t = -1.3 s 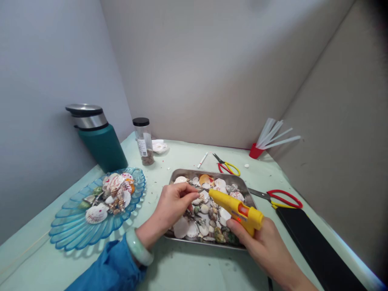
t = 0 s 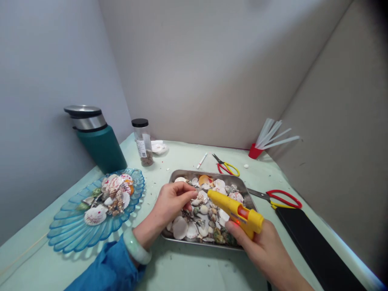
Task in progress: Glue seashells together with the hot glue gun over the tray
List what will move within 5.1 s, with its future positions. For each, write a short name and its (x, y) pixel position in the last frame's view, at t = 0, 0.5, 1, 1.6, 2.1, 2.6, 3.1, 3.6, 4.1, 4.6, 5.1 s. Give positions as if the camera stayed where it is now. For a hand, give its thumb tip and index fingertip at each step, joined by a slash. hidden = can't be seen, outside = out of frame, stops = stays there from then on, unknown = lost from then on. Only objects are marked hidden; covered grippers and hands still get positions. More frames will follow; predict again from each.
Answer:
yellow hot glue gun: (237, 210) (237, 211) (220, 215) (192, 220) stops
small thin dark shell piece: (198, 190) (198, 190) (193, 183) (191, 183) (196, 188) (198, 188) (201, 191) (200, 191) (203, 194) stops
small white seashell: hidden hidden hidden hidden (215, 193) (218, 189) (218, 190) (216, 188) (209, 191) stops
left hand: (200, 193)/(197, 194) (199, 192)/(196, 194) (195, 185)/(193, 187) (195, 184)/(191, 187) (197, 188)/(194, 191) (198, 189)/(195, 192) (198, 192)/(198, 195) (200, 193)/(198, 196) (204, 197)/(202, 200) (204, 198)/(202, 202) (204, 193)/(200, 198)
right hand: (227, 223)/(231, 231) (228, 222)/(232, 231) (219, 220)/(219, 213) (221, 203)/(215, 203) (214, 195)/(216, 198) (219, 188)/(218, 187) (219, 184)/(217, 187) (218, 186)/(217, 190) (212, 193)/(212, 193) (210, 197)/(211, 196) (210, 197)/(208, 188)

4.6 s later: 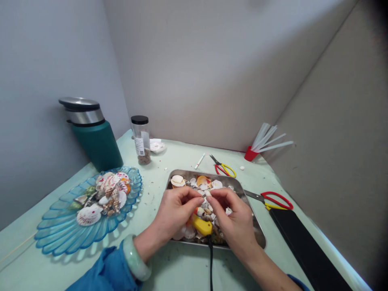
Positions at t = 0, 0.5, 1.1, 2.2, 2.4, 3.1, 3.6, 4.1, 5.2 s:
small thin dark shell piece: (203, 196) (203, 195) (203, 193) (202, 193) (203, 194) (205, 195) (198, 187) stops
small white seashell: (207, 193) (208, 192) (207, 189) (207, 190) (209, 194) (210, 195) (210, 204) hidden hidden
left hand: (205, 199)/(202, 203) (205, 194)/(200, 199) (205, 194)/(201, 199) (203, 192)/(199, 202) (205, 194)/(199, 203) (206, 195)/(203, 203) (199, 189)/(197, 190) stops
right hand: (211, 198)/(211, 197) (211, 198)/(209, 189) (211, 200)/(208, 188) (212, 200)/(208, 188) (212, 200)/(209, 192) (215, 200)/(211, 196) (214, 202)/(210, 205) (211, 216)/(206, 219) (219, 192)/(216, 190)

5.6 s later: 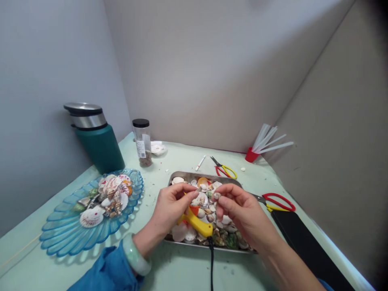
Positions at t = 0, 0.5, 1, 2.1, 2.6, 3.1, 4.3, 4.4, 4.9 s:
small thin dark shell piece: (199, 191) (204, 198) (206, 199) (207, 203) (207, 208) (207, 210) (207, 211) (207, 211) (207, 208)
small cream seashell: (216, 196) (209, 198) (209, 198) (210, 201) (210, 205) (209, 208) (208, 208) (208, 208) (209, 198)
left hand: (199, 193)/(197, 192) (202, 200)/(203, 200) (204, 201)/(204, 202) (211, 202)/(204, 199) (212, 210)/(211, 195) (211, 213)/(212, 198) (212, 215)/(212, 200) (212, 214)/(212, 200) (212, 212)/(211, 196)
right hand: (218, 196)/(216, 194) (214, 203)/(211, 200) (216, 205)/(213, 199) (215, 207)/(213, 202) (217, 212)/(212, 205) (216, 215)/(212, 209) (218, 215)/(212, 207) (218, 214)/(212, 207) (223, 207)/(219, 198)

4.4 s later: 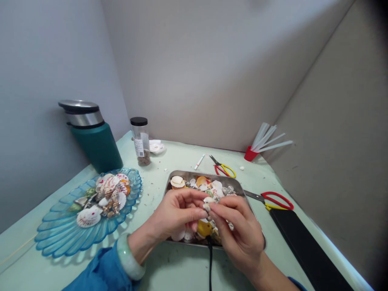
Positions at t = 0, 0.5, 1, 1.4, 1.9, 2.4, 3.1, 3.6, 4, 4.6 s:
yellow hot glue gun: (202, 228) (202, 228) (202, 228) (202, 228) (205, 196) (231, 187) (231, 198) (231, 198) stops
small thin dark shell piece: (206, 210) (205, 207) (205, 204) (200, 195) (179, 173) (189, 182) (190, 184) stops
small cream seashell: (207, 207) (208, 197) (207, 195) (200, 187) (178, 167) (189, 176) (191, 178) (192, 180) stops
left hand: (211, 213)/(211, 199) (211, 212)/(209, 195) (209, 208)/(207, 193) (203, 198)/(200, 186) (183, 176)/(180, 166) (191, 185)/(190, 175) (191, 187)/(192, 176) (191, 191)/(192, 179) stops
right hand: (217, 213)/(210, 206) (222, 207)/(218, 197) (213, 207)/(211, 206) (206, 207)/(206, 210) (217, 203)/(211, 192) (234, 201)/(235, 217) (231, 209)/(221, 217) (230, 209)/(223, 221) (229, 212)/(220, 215) (228, 213)/(220, 211)

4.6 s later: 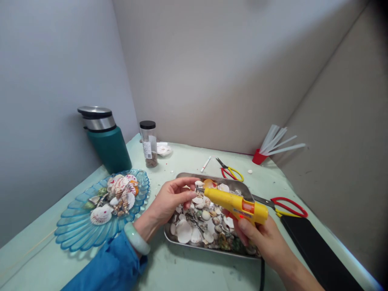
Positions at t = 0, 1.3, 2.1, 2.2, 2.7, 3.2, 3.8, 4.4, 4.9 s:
right hand: (236, 218)/(227, 216) (236, 220)/(228, 220) (242, 217)/(228, 219) (241, 219)/(228, 220) (238, 220)/(233, 222) (237, 220)/(236, 227) stops

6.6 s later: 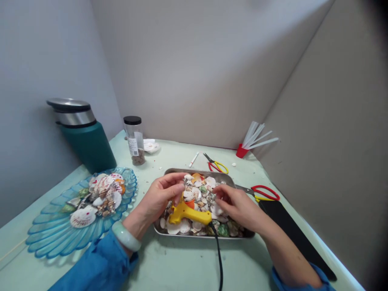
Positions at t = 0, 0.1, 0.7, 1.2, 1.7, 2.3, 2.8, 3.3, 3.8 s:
small thin dark shell piece: (186, 184) (187, 184) (187, 184) (189, 188) (189, 189) stops
small cream seashell: (188, 177) (188, 178) (189, 179) (191, 181) (191, 182) stops
tiny white seashell: (215, 194) (214, 190) (195, 182) (188, 185) (187, 187) (187, 187) stops
left hand: (185, 186)/(189, 177) (186, 187)/(190, 178) (187, 189)/(191, 178) (188, 191)/(191, 180) (189, 192)/(191, 181) (189, 193)/(191, 181) (186, 193)/(191, 181) (188, 195)/(193, 181) (189, 196)/(193, 184)
right hand: (217, 201)/(214, 199) (217, 193)/(214, 191) (198, 181)/(198, 181) (197, 190)/(190, 187) (199, 193)/(189, 187) (197, 192)/(189, 188) (203, 185)/(197, 180) (198, 187)/(193, 186) (198, 189)/(194, 190)

